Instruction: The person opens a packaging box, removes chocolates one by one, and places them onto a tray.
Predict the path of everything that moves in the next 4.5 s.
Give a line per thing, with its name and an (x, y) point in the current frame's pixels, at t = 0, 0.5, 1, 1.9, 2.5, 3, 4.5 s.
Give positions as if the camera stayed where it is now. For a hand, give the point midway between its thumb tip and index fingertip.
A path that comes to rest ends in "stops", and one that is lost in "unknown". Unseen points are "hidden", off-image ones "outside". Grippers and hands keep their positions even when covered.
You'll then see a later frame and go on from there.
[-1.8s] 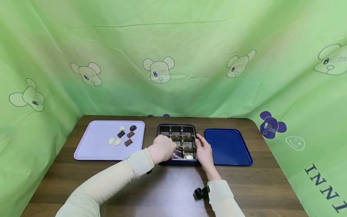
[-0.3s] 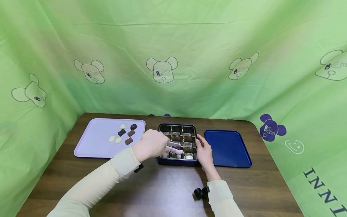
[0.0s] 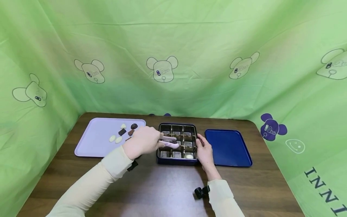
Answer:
pink tongs: (167, 142) (150, 136) (131, 134) (113, 146) (115, 147) (117, 141) (186, 152)
dark square chocolate: (174, 142) (158, 135) (139, 132) (120, 144) (121, 145) stops
left hand: (171, 144) (154, 138) (136, 139) (118, 149) (120, 149) (123, 143) (190, 150)

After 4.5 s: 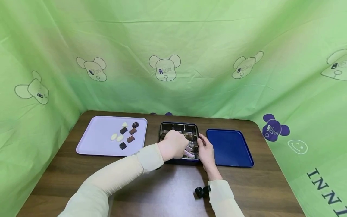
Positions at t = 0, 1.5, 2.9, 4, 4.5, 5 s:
pink tongs: (188, 152) (192, 154) (176, 139) (148, 132) (137, 134) (127, 141)
white oval chocolate: hidden hidden (183, 140) (156, 131) (145, 133) (134, 140)
left hand: (192, 150) (198, 151) (179, 140) (153, 136) (143, 137) (131, 146)

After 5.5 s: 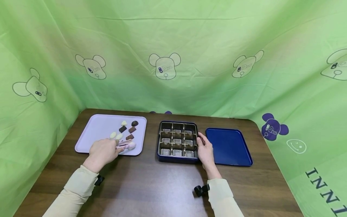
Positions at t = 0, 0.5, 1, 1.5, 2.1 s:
pink tongs: (125, 145) (125, 145) (124, 131) (125, 158) (120, 167)
left hand: (129, 149) (130, 147) (129, 135) (131, 160) (125, 170)

